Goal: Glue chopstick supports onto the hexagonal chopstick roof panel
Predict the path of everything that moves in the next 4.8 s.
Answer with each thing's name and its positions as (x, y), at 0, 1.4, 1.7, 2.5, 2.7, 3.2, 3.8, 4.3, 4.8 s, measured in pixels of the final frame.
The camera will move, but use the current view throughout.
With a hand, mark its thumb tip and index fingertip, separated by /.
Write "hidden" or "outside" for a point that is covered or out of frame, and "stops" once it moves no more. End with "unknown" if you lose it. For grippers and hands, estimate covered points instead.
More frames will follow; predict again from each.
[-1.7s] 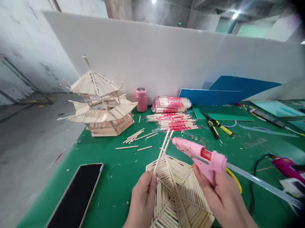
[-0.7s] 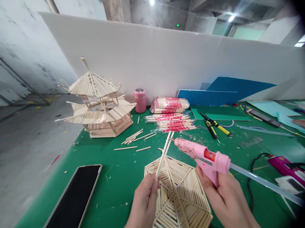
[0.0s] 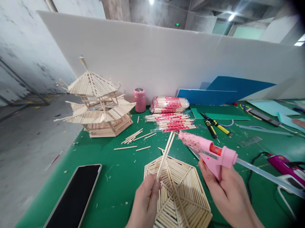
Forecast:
pink hot glue gun: (210, 152) (197, 171) (192, 177) (190, 177) (189, 178) (202, 143) (197, 148) stops
pair of wooden chopsticks: (164, 157) (161, 156) (159, 155) (158, 155) (155, 155) (152, 155) (157, 158) (163, 162) (164, 162)
left hand: (161, 182)/(163, 191) (158, 180)/(160, 190) (157, 179)/(160, 190) (157, 179)/(159, 189) (155, 177)/(157, 185) (153, 174)/(158, 178) (158, 177)/(163, 184) (164, 182)/(169, 189) (165, 183)/(169, 189)
right hand: (202, 167)/(200, 159) (193, 195)/(193, 174) (191, 203)/(188, 187) (189, 204)/(187, 186) (189, 202)/(186, 184) (203, 152)/(204, 156) (189, 156)/(185, 155) (163, 159)/(157, 159) (165, 160)/(158, 159)

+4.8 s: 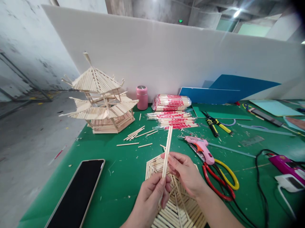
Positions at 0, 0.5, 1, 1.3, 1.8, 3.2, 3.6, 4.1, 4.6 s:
pair of wooden chopsticks: (166, 158) (167, 159) (166, 159) (166, 159) (166, 158) (167, 157) (167, 157) (163, 155) (155, 153)
left hand: (167, 178)/(171, 184) (168, 177)/(172, 184) (168, 178)/(171, 185) (167, 178)/(170, 189) (167, 177)/(170, 189) (162, 177)/(165, 177) (162, 176)/(165, 178) (160, 173)/(165, 170) (158, 169)/(162, 172)
right hand: (168, 156)/(161, 156) (168, 158)/(161, 157) (169, 157)/(161, 163) (170, 159)/(167, 171) (169, 158)/(167, 169) (170, 152)/(167, 161) (170, 152)/(167, 161) (166, 149)/(163, 158) (155, 148)/(153, 150)

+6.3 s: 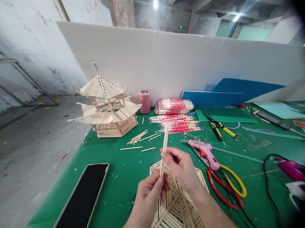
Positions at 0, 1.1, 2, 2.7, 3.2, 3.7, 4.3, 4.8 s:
pair of wooden chopsticks: (163, 160) (167, 168) (171, 186) (166, 188) (169, 188) (170, 185) (171, 182) (160, 167)
left hand: (167, 177)/(169, 183) (171, 182)/(176, 184) (163, 165)/(170, 164) (159, 165)/(163, 167) (164, 175)/(169, 177) (158, 166)/(161, 165) (167, 178)/(171, 175) (157, 165)/(160, 163)
right hand: (163, 154)/(161, 159) (166, 156)/(160, 160) (173, 188)/(169, 201) (168, 189)/(164, 203) (169, 183)/(163, 199) (169, 186)/(166, 198) (168, 185)/(168, 195) (203, 156)/(200, 155)

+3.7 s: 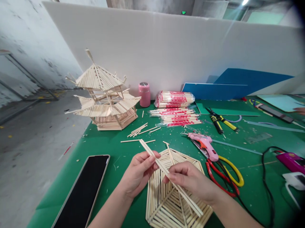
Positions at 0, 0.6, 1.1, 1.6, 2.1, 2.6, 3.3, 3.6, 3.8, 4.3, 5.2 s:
pink hot glue gun: (204, 142) (204, 142) (204, 142) (204, 140) (202, 141) (202, 166) (192, 169) (192, 170) (193, 170) (197, 170) (198, 169)
pair of wooden chopsticks: (168, 175) (170, 172) (159, 158) (143, 151) (141, 152) (138, 152) (139, 154) stops
left hand: (156, 157)/(160, 157) (166, 169)/(169, 165) (156, 156)/(159, 154) (142, 150)/(143, 146) (139, 152)/(141, 149) (137, 152)/(140, 149) (141, 155)/(142, 153) stops
right hand: (168, 176)/(165, 187) (167, 175)/(167, 184) (202, 148)/(199, 147) (206, 147)/(208, 145) (212, 155)/(205, 155) (201, 190)/(196, 173) (196, 192)/(189, 172) (197, 193)/(191, 173) (198, 196)/(193, 173) (202, 197)/(198, 175) (203, 194)/(197, 174)

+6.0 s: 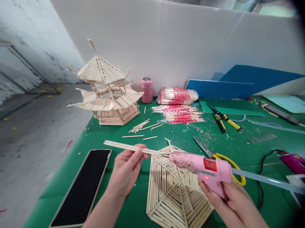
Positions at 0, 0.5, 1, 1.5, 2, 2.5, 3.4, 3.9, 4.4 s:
pink hot glue gun: (203, 167) (210, 167) (215, 168) (223, 167) (226, 167) (213, 162) (206, 162) (200, 163) (196, 162)
pair of wooden chopsticks: (140, 150) (139, 149) (140, 149) (141, 148) (142, 148) (143, 148) (144, 150) (148, 154) (150, 156)
left hand: (142, 150)/(144, 148) (140, 149)/(141, 147) (139, 148)/(140, 145) (137, 146)/(138, 144) (135, 147)/(136, 144) (135, 147)/(137, 143) (137, 149)/(138, 145) (139, 151)/(141, 148) (140, 152)/(142, 150)
right hand: (206, 193)/(200, 173) (211, 191)/(205, 179) (219, 194)/(211, 174) (222, 191)/(214, 176) (224, 193)/(218, 180) (216, 182)/(211, 184) (212, 184)/(208, 183) (205, 184)/(201, 186) (200, 183)/(198, 182)

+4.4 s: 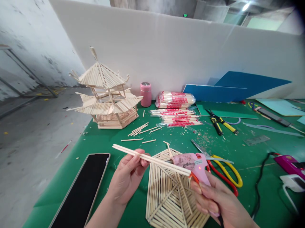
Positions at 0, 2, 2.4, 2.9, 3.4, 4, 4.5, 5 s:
pink hot glue gun: (194, 164) (219, 173) (218, 174) (211, 172) (196, 168) (218, 169) (223, 166) (195, 156)
pair of wooden chopsticks: (150, 159) (142, 153) (143, 153) (143, 154) (144, 154) (142, 151) (143, 152) (159, 173)
left hand: (140, 156)/(142, 153) (141, 152)/(142, 150) (141, 153)/(142, 150) (144, 153)/(144, 151) (146, 156)/(147, 153) (140, 151)/(141, 149) (142, 151)/(144, 149) (158, 168)/(162, 170)
right hand: (199, 185)/(197, 184) (214, 191)/(211, 178) (214, 194)/(210, 176) (208, 193)/(204, 177) (196, 189)/(190, 173) (215, 189)/(210, 175) (222, 186)/(216, 179) (196, 174)/(192, 172)

